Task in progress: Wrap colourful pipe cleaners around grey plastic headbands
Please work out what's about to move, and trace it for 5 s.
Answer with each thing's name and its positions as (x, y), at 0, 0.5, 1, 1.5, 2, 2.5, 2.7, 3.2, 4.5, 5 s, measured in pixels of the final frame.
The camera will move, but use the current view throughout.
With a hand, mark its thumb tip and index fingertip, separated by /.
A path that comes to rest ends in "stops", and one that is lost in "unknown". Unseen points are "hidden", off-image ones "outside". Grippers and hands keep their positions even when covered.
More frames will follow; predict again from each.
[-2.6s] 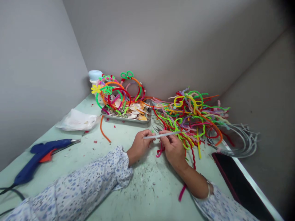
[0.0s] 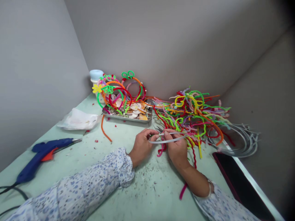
grey plastic headband: (168, 139) (167, 140) (167, 140) (166, 135) (164, 134) (168, 140) (168, 140) (167, 135) (164, 136) (163, 135)
short green pipe cleaner: hidden (160, 139) (160, 139) (159, 140) (159, 140) (155, 137) (155, 137) (154, 136) (154, 136) hidden
left hand: (158, 136)/(159, 135) (158, 136)/(158, 137) (159, 136)/(158, 139) (159, 136)/(158, 141) (159, 135)/(156, 142) (160, 139)/(159, 140) (160, 140)/(159, 140) (158, 138)/(157, 139) (157, 134)/(154, 142) (157, 133)/(154, 142)

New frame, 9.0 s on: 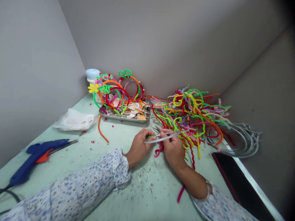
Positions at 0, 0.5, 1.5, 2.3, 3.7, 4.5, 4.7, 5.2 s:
left hand: (156, 137)/(155, 137) (155, 137)/(155, 138) (156, 136)/(154, 143) (157, 141)/(157, 141) (156, 139)/(154, 141) stops

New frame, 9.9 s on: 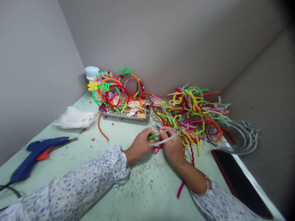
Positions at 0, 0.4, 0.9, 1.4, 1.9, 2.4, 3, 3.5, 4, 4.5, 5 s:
grey plastic headband: (166, 139) (165, 138) (163, 136) (158, 135) (162, 137) (160, 135) (161, 131) (166, 131) (166, 130) (160, 130) (144, 120)
left hand: (157, 139)/(157, 139) (155, 139)/(156, 140) (155, 137)/(155, 138) (157, 136)/(154, 137) (158, 137)/(156, 137) (156, 136)/(155, 137) (155, 134)/(153, 138) (158, 135)/(156, 133) (156, 134)/(154, 136) (157, 134)/(156, 136) (151, 126)/(151, 131)
right hand: (162, 131)/(160, 130) (161, 131)/(159, 131) (161, 131)/(159, 130) (160, 132)/(158, 131) (162, 131)/(160, 130) (161, 131)/(159, 130) (162, 130)/(159, 130) (163, 129)/(161, 128) (162, 129)/(160, 129) (160, 131)/(158, 131) (157, 135)/(153, 134)

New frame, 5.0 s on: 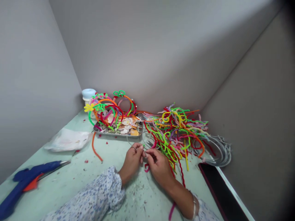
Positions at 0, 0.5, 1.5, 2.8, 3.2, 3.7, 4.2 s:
grey plastic headband: (137, 139) (141, 134) (138, 140) stops
left hand: (144, 145)/(144, 149) (148, 143)/(148, 144) (149, 150)/(147, 149) (153, 153)/(151, 158) stops
right hand: (149, 153)/(146, 153) (175, 146)/(173, 147) (186, 143)/(186, 148) (172, 137)/(168, 137) (178, 139)/(177, 137) (169, 145)/(166, 139) (182, 137)/(181, 133)

